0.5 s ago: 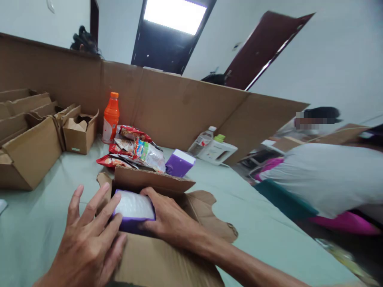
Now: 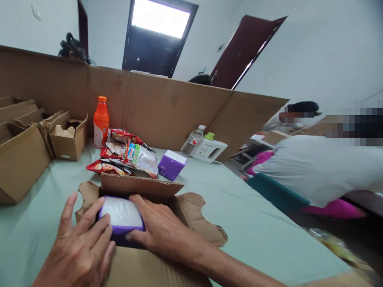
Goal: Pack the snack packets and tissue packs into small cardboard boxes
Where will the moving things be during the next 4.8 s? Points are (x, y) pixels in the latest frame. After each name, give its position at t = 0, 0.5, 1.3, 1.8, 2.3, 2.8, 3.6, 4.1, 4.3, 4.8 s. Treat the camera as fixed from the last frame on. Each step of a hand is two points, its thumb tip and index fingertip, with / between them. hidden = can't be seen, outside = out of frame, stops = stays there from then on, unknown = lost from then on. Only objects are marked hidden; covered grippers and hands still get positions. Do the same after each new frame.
taped cardboard box: (144, 235) (150, 226) (147, 246) (141, 247) (143, 239) (146, 242) (144, 234) (140, 219) (143, 220) (151, 219)
purple tissue pack: (172, 165) (172, 165) (205, 207) (174, 216) (159, 222) (157, 220) (158, 221) hidden hidden hidden
left hand: (112, 236)/(120, 233) (102, 240)/(113, 233) (109, 236)/(117, 236) (108, 237)/(115, 238) (106, 236)/(113, 238) (103, 237)/(114, 236) (105, 265)/(106, 218) (107, 222)/(109, 194) (108, 226)/(122, 207) (112, 230)/(126, 208)
right hand: (130, 241)/(129, 210) (172, 162)/(176, 150) (211, 218)/(207, 184) (180, 218)/(163, 194) (169, 232)/(162, 219) (168, 227)/(164, 219) (191, 231)/(173, 216) (174, 231)/(160, 197) (175, 261)/(159, 213) (182, 250)/(161, 216)

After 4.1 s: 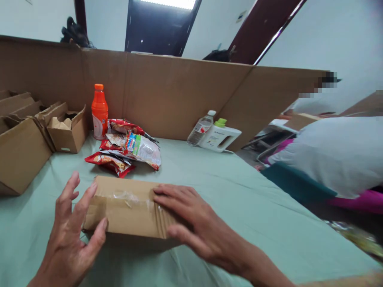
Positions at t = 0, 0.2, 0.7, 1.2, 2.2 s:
taped cardboard box: (132, 211) (134, 209) (159, 210) (253, 210) (247, 153)
left hand: (98, 214)/(99, 186) (100, 218)/(115, 199) (105, 221)/(119, 199) (223, 179)/(226, 170) (195, 234)/(189, 209)
right hand: (168, 223)/(155, 189) (170, 252)/(154, 205) (178, 241)/(157, 207) (282, 226)/(270, 203) (264, 150)/(291, 150)

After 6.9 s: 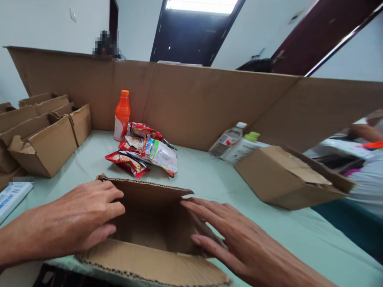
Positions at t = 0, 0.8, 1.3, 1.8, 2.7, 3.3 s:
small open cardboard box: (153, 231) (150, 208) (150, 210) (147, 230) (142, 233) (143, 231)
clear and red snack packet: (160, 155) (160, 154) (175, 150) (242, 132) (134, 223) (140, 224)
left hand: (109, 224)/(118, 223) (111, 246)/(122, 202) (111, 251)/(121, 204) (108, 259)/(120, 198) (109, 249)/(116, 199) (106, 241)/(115, 199)
right hand: (192, 232)/(178, 206) (165, 169)/(167, 158) (184, 153)/(180, 156) (235, 170)/(208, 173) (154, 215)/(142, 203) (190, 225)/(177, 208)

